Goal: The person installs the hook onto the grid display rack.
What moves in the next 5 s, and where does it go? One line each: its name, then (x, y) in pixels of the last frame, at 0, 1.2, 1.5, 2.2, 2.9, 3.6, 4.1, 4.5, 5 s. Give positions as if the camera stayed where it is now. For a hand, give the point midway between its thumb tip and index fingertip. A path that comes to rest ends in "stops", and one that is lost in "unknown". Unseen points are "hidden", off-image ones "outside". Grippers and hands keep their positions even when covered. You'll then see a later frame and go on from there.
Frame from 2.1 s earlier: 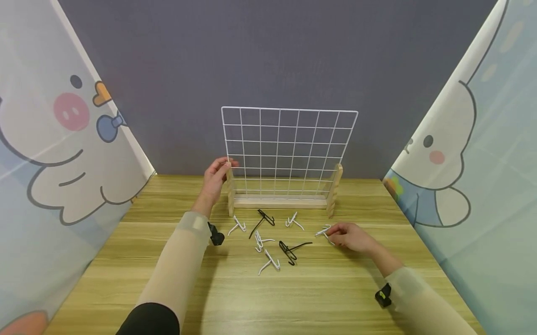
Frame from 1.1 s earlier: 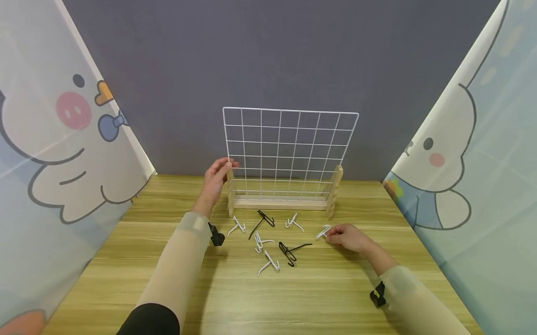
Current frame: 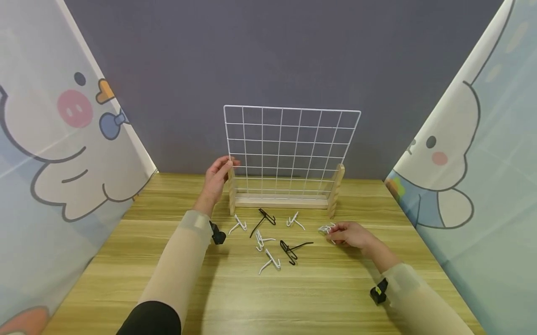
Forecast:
white wire hook: (326, 229) (319, 204) (314, 198) (299, 184) (289, 170) (285, 165) stops
right hand: (330, 240) (321, 212) (315, 205) (299, 192) (288, 177) (285, 171) (283, 167) stops

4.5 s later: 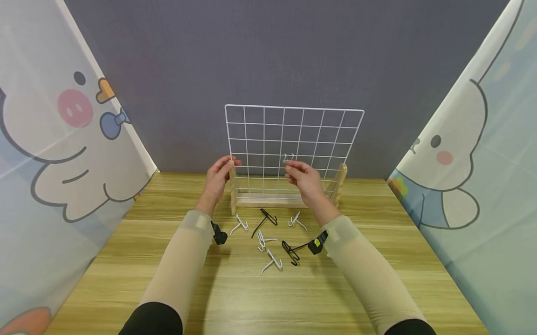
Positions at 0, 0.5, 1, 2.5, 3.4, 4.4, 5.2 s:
right hand: (286, 165) (287, 165) (289, 165) (313, 217) (305, 223) (302, 229) (300, 227)

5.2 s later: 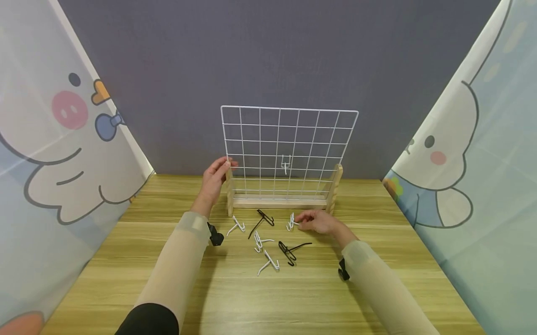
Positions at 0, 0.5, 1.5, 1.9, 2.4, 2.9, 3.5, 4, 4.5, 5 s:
white wire hook: (292, 221) (292, 222) (291, 220) (295, 215) (299, 207) (301, 202) (307, 197) (313, 186) (318, 168) (318, 157)
right hand: (297, 228) (296, 228) (295, 227) (298, 223) (300, 215) (303, 212) (308, 207) (314, 194) (318, 175) (319, 164)

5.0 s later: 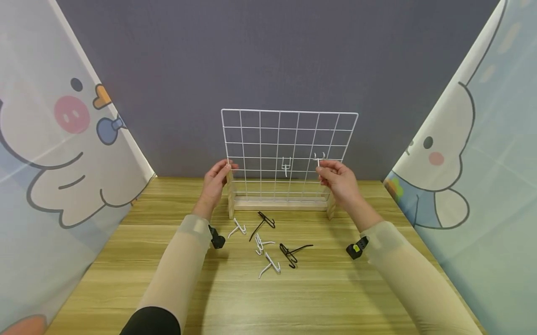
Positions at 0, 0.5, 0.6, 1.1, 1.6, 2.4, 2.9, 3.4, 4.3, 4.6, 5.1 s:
right hand: (320, 166) (320, 164) (320, 163) (319, 157) (321, 154) (324, 155) (328, 168) (315, 201) (297, 247) (296, 253) (295, 256)

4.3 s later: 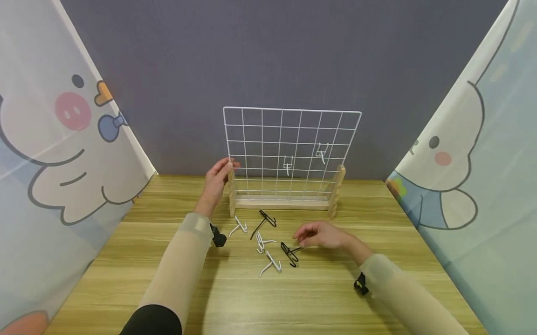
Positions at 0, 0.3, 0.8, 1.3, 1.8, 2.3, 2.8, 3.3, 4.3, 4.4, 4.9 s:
black wire hook: (292, 252) (292, 252) (292, 252) (291, 247) (288, 242) (290, 241) (289, 240) (292, 235) (291, 208) (289, 206) (276, 198)
right hand: (298, 246) (296, 252) (296, 255) (295, 252) (293, 249) (292, 249) (292, 249) (295, 242) (291, 212) (289, 210) (274, 202)

